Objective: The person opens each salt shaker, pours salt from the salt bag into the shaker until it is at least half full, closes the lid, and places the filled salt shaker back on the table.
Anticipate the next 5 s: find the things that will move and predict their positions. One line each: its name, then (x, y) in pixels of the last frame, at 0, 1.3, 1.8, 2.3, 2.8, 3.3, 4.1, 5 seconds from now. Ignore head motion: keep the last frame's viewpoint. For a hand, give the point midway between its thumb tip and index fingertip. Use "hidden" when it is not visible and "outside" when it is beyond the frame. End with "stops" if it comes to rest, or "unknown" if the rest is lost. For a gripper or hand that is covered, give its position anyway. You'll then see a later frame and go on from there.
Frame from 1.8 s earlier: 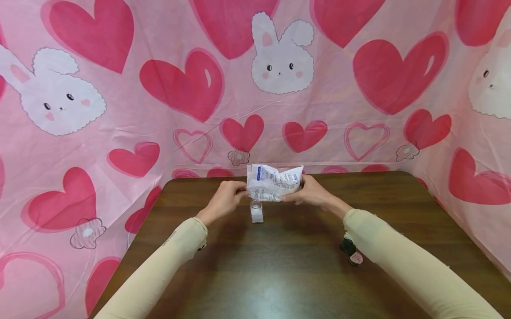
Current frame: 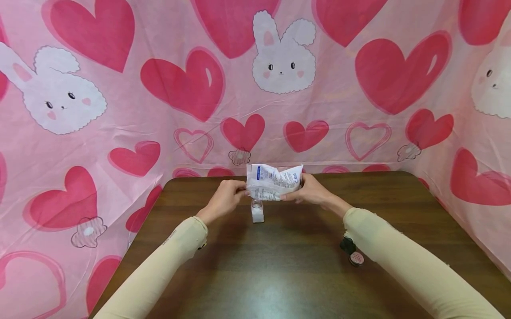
white plastic salt bag: (274, 183) (274, 183) (276, 184) (278, 184) (279, 186) (280, 187) (282, 190) (284, 194)
left hand: (249, 194) (249, 194) (250, 193) (251, 193) (252, 192) (254, 189) (256, 187) (264, 182)
right hand: (284, 192) (284, 193) (285, 195) (285, 197) (285, 198) (285, 199) (286, 198) (287, 206)

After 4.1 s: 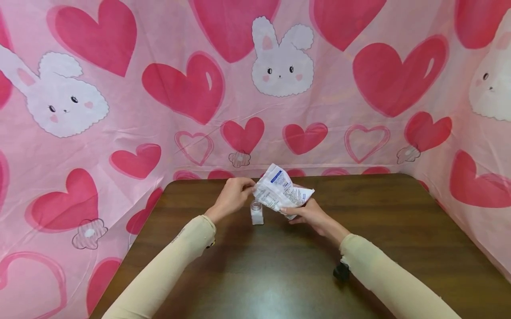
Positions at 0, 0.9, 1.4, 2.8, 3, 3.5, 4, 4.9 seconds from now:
white plastic salt bag: (281, 192) (283, 196) (286, 195) (297, 201) (300, 203) (306, 204) (312, 207) (326, 210)
left hand: (256, 189) (263, 184) (267, 181) (290, 180) (293, 181) (301, 181) (309, 184) (328, 185)
right hand: (285, 200) (286, 208) (293, 208) (295, 215) (297, 214) (304, 216) (310, 220) (325, 219)

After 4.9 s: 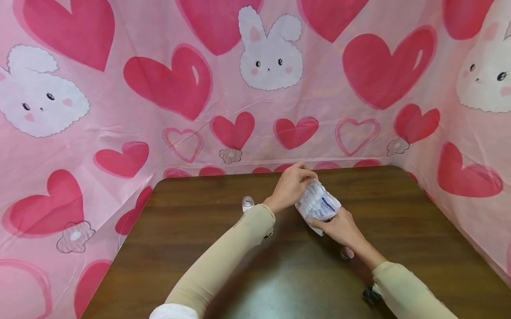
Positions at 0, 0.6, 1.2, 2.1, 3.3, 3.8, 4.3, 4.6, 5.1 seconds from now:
white plastic salt bag: (317, 205) (331, 204) (333, 203) (338, 203) (342, 204) (345, 204) stops
left hand: (318, 180) (334, 180) (329, 174) (329, 211) (330, 213) (332, 212) stops
right hand: (316, 214) (330, 215) (331, 215) (336, 210) (355, 209) (359, 209) (364, 207) (366, 207) (368, 207)

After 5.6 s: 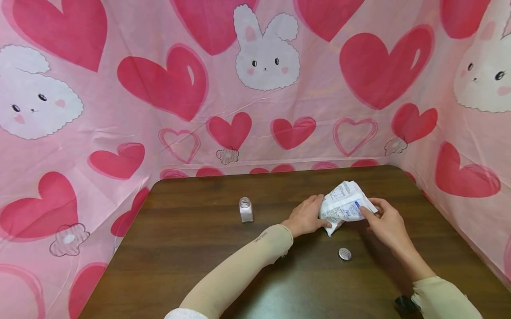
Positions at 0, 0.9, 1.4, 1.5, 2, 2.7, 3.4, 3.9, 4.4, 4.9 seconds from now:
round silver shaker lid: (345, 253) (345, 253) (345, 253) (345, 253) (345, 253) (343, 252) (341, 253) (338, 247) (329, 239) (320, 230)
left hand: (329, 212) (306, 218) (255, 215) (247, 211) (242, 208) (246, 212) stops
right hand: (367, 207) (372, 202) (358, 219) (354, 223) (338, 248) (336, 258) (335, 259) (332, 253) (324, 245) (316, 233)

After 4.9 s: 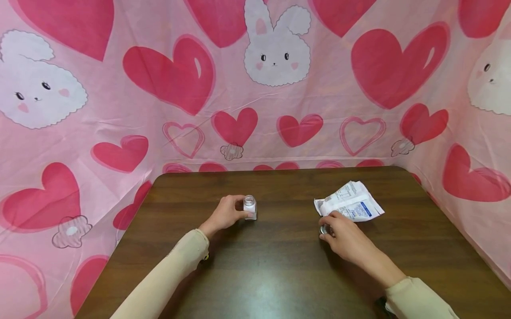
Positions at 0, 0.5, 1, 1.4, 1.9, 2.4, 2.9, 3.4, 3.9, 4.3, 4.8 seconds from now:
round silver shaker lid: (325, 229) (312, 224) (298, 214) (291, 208) (281, 203) (271, 200) (260, 196) (252, 195) (248, 196) stops
right hand: (322, 233) (308, 228) (294, 217) (286, 211) (276, 207) (266, 204) (255, 201) (248, 198) (243, 201) stops

